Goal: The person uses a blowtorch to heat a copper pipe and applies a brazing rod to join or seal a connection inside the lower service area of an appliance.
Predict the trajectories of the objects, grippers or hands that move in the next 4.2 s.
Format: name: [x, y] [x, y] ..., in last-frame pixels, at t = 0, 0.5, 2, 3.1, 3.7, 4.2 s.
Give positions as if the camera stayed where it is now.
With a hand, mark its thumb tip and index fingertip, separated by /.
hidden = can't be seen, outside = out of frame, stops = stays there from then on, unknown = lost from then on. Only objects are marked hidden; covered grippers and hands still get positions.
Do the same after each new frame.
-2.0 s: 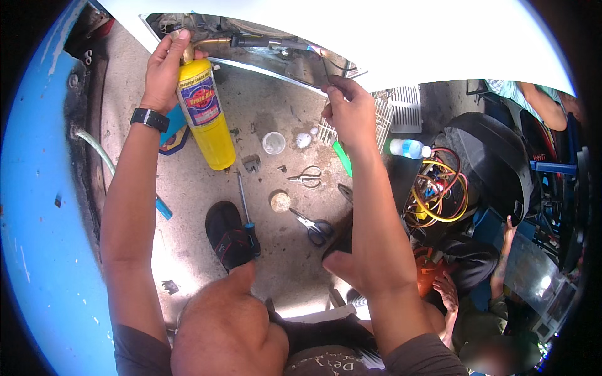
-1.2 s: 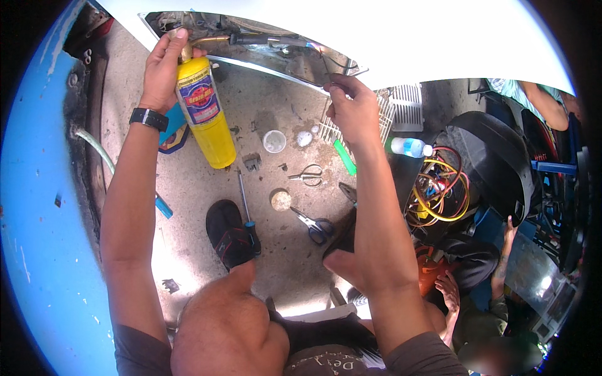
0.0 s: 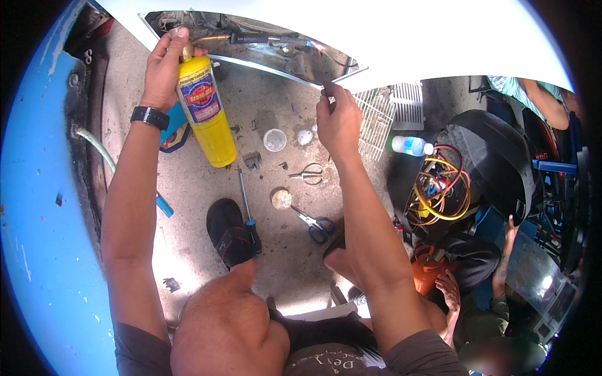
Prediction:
thin brazing rod: [326, 83] [328, 82] [329, 78] [331, 78] [334, 80] [347, 82]
right hand: [326, 100]/[328, 86] [328, 96]/[331, 84] [332, 88]/[331, 80] [334, 86]/[333, 79] [339, 89]/[333, 77] [342, 85]/[342, 76]

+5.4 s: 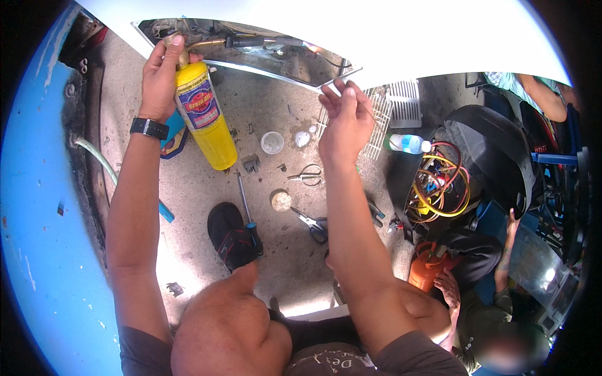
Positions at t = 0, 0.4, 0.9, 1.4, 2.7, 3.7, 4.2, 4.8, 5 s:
thin brazing rod: [337, 84] [322, 82] [319, 79] [318, 79] [322, 79] [331, 67] stops
right hand: [350, 90]/[345, 83] [334, 100]/[326, 93] [328, 94]/[322, 87] [327, 95]/[321, 88] [334, 96]/[327, 90] [333, 76]/[330, 72] [335, 71]/[332, 70] stops

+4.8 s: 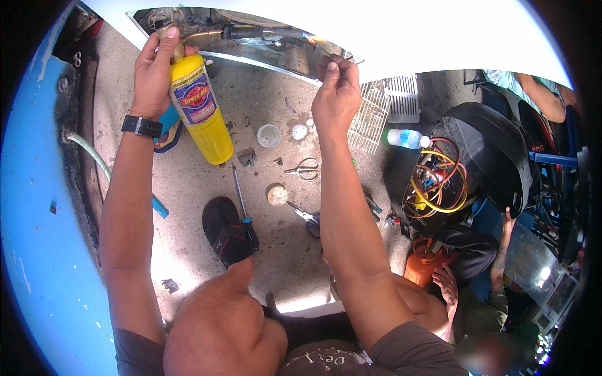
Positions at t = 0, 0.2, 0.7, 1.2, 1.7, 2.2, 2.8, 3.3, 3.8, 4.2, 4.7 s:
blowtorch with yellow gas cylinder: [195, 95] [196, 95] [196, 95] [195, 95] [197, 95] [197, 93] [195, 93] [198, 94] [198, 98] [201, 106] [201, 109]
thin brazing rod: [332, 58] [334, 58] [334, 58] [332, 56] [334, 56] [315, 85] [314, 70] [315, 73] [328, 76] [334, 82] [334, 67]
left hand: [172, 34]/[183, 33] [172, 34]/[184, 32] [173, 34]/[184, 33] [174, 33]/[184, 34] [176, 34]/[187, 32] [177, 31]/[187, 32] [175, 33]/[185, 32] [177, 34]/[187, 32] [176, 37]/[186, 37] [176, 47]/[186, 43] [171, 51]/[182, 47]
right hand: [334, 64]/[332, 62] [334, 63]/[332, 61] [333, 63]/[331, 61] [333, 60]/[331, 59] [335, 60]/[331, 59] [330, 97]/[322, 90] [324, 87]/[316, 77] [324, 90]/[316, 80] [335, 83]/[329, 74] [327, 71]/[326, 63] [330, 66]/[327, 60]

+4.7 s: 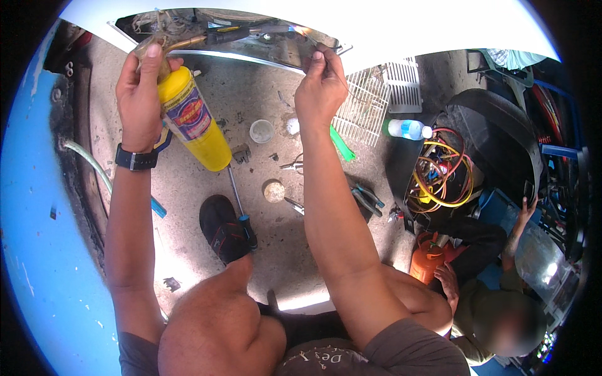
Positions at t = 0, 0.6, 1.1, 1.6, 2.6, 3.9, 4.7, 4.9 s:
blowtorch with yellow gas cylinder: [187, 109] [190, 115] [187, 120] [188, 121] [178, 210] [201, 238] [179, 100] [177, 90]
thin brazing rod: [325, 56] [323, 49] [319, 50] [319, 49] hidden hidden [353, 140] [364, 126]
left hand: [152, 54]/[165, 48] [151, 56]/[164, 49] [144, 66]/[158, 60] [141, 68]/[156, 60] [104, 190]/[115, 164] [131, 249]/[144, 208] [136, 32]/[161, 26] [143, 18]/[170, 16]
right hand: [321, 56]/[318, 50] [323, 53]/[319, 49] [320, 56]/[317, 52] [321, 54]/[318, 50] [278, 205]/[278, 185] [215, 262]/[222, 215] [347, 142]/[345, 135] [356, 119]/[353, 117]

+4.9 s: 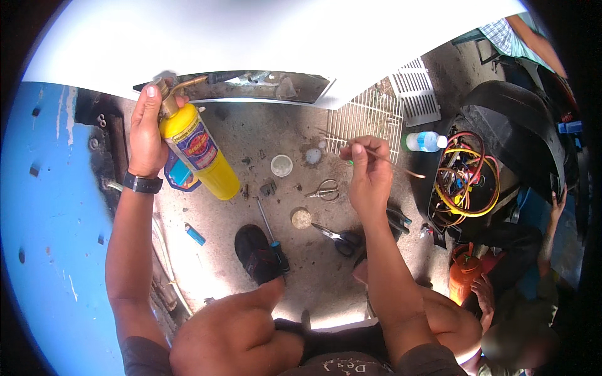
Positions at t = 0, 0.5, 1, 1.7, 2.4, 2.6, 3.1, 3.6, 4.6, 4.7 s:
thin brazing rod: [366, 150] [355, 153] [301, 167] [298, 163] [335, 143] [342, 111] [335, 92] [334, 89] [329, 96] [328, 95]
left hand: [151, 90]/[174, 82] [158, 92]/[180, 83] [163, 92]/[183, 85] [165, 93]/[185, 85] stops
right hand: [357, 145]/[355, 143] [332, 148]/[335, 146] [295, 170]/[297, 166] [291, 167]/[291, 164] [325, 141]/[325, 138] [331, 106]/[328, 103] [328, 93]/[325, 88] [332, 97]/[328, 90] [336, 111]/[333, 102] [336, 111]/[333, 102]

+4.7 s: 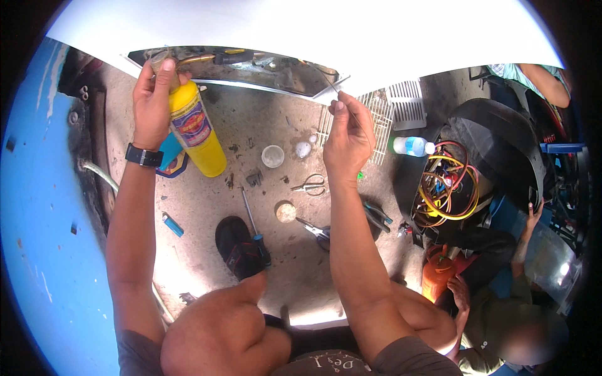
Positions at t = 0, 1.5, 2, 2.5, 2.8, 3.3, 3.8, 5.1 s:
thin brazing rod: [336, 90] [328, 77] [329, 73] [330, 75] [328, 73] stops
left hand: [167, 65]/[176, 63] [164, 68]/[176, 61] [162, 70]/[175, 62] [158, 71]/[173, 62] stops
right hand: [341, 106]/[339, 97] [327, 88]/[326, 85] [330, 86]/[328, 82] stops

